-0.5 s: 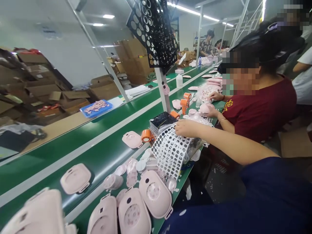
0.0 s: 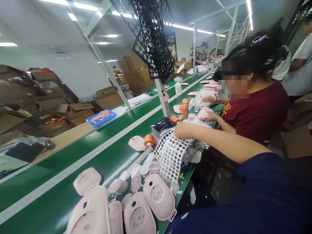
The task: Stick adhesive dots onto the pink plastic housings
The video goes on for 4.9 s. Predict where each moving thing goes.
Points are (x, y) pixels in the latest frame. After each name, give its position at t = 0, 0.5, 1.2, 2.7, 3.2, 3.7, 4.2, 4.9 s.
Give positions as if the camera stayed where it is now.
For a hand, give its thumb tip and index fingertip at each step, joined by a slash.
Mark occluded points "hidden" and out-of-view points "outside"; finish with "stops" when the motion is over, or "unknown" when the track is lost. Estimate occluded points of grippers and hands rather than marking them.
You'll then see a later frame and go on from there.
pink plastic housing: hidden (105, 213) (118, 208) (125, 209) (74, 195) (72, 190) (87, 183) outside
black adhesive dot: hidden hidden (115, 209) (135, 203) (72, 179) hidden hidden outside
right hand: (181, 133)/(182, 138) (158, 150)/(159, 152) (113, 213)/(136, 185) (123, 215)/(126, 185) (141, 182)/(140, 164) unknown

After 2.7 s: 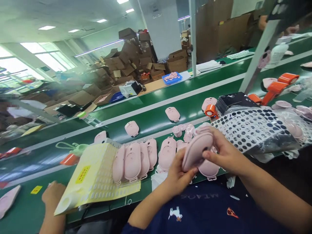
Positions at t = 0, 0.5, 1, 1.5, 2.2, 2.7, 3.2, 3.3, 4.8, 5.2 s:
pink plastic housing: (197, 150) (142, 124) (153, 117) (163, 117) (136, 118) (152, 145) (163, 144) (163, 145) (171, 136) (175, 111)
round patterned pink disc: hidden hidden hidden hidden hidden hidden (175, 148) (175, 148) (174, 142) hidden
black adhesive dot: (205, 150) (166, 111) hidden hidden (133, 111) (157, 136) (170, 136) (170, 136) (173, 128) hidden
left hand: (196, 169)/(190, 150) (170, 128)/(166, 122) (158, 114)/(154, 114) (160, 118)/(157, 118) (139, 125)/(139, 123) (158, 151)/(158, 144) (174, 153)/(170, 144) (175, 155)/(171, 144) (172, 140)/(168, 133) (173, 108)/(171, 107)
right hand: (200, 152)/(202, 134) (217, 140)/(212, 125) unknown

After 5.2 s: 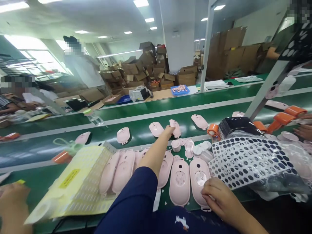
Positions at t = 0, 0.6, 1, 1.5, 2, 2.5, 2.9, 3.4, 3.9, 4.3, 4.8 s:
pink plastic housing: (156, 129) (155, 127) (146, 144) (155, 155) (169, 160) (173, 166) (174, 174) (151, 160) (151, 161) (154, 167) (151, 170)
pink plastic housing: (200, 181) (200, 181) (200, 181) (200, 181) (200, 181) (200, 181) (200, 181) (200, 181) (200, 181) (199, 179) (197, 168)
round patterned pink disc: hidden hidden hidden (186, 154) (178, 167) (175, 172) (175, 174) (151, 160) (151, 161) (154, 167) (151, 170)
left hand: (175, 120)/(172, 119) (155, 122)/(153, 123) (145, 150)/(143, 143) (154, 162)/(151, 151) (174, 170)/(166, 155) (173, 171)/(167, 157) (171, 173)/(172, 158) (149, 161)/(146, 150) (151, 161)/(147, 151) (154, 167)/(150, 156) (149, 171)/(146, 162)
right hand: (205, 189)/(202, 195) (189, 154)/(186, 155) (188, 150)/(185, 150) (189, 153)/(188, 153) (181, 165)/(184, 169) (180, 169)/(174, 162) (191, 173)/(186, 177) (198, 167)/(190, 159) (191, 194)/(184, 186) (203, 184)/(205, 170) (204, 174)/(210, 156)

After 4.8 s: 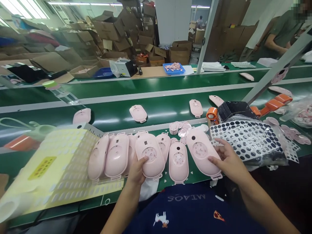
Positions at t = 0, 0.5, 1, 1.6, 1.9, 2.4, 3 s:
pink plastic housing: (149, 155) (153, 157) (158, 150) (165, 151) stops
pink plastic housing: (203, 151) (176, 154) (201, 149) hidden hidden (263, 168) hidden
round patterned pink disc: (149, 155) (154, 159) (159, 148) stops
left hand: (149, 155)/(143, 146) (152, 157)/(144, 145) (158, 149)/(154, 136) (187, 169)/(183, 152) (191, 182)/(190, 160) (192, 189)/(190, 167) (192, 172)/(185, 150)
right hand: (208, 156)/(212, 140) (203, 160)/(206, 141) (216, 155)/(222, 141) (209, 154)/(204, 134) (208, 152)/(198, 136) (207, 159)/(198, 145) (206, 164)/(195, 138)

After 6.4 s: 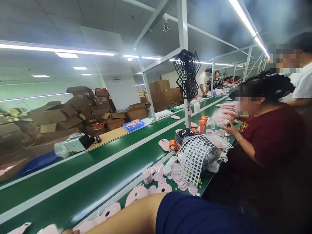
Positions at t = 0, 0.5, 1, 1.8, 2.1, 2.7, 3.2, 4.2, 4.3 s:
pink plastic housing: (136, 197) (136, 197) (136, 197) (136, 197) (136, 197) (136, 197) (135, 203) (129, 209) (136, 192)
round patterned pink disc: (132, 209) (132, 209) (132, 209) (132, 209) (132, 209) (132, 209) (130, 211) (125, 213) (132, 198)

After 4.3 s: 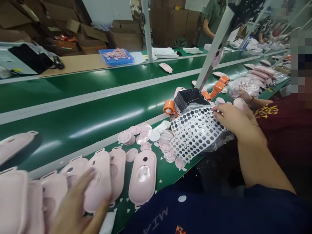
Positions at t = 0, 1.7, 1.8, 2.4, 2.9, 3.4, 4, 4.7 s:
pink plastic housing: (97, 181) (104, 177) stops
right hand: (215, 113)/(211, 113) (203, 140)/(193, 136) (211, 107)/(202, 108) (209, 110)/(207, 112) (209, 110)/(207, 111) (208, 111)/(205, 112) (210, 110)/(206, 109) (220, 94)/(216, 100)

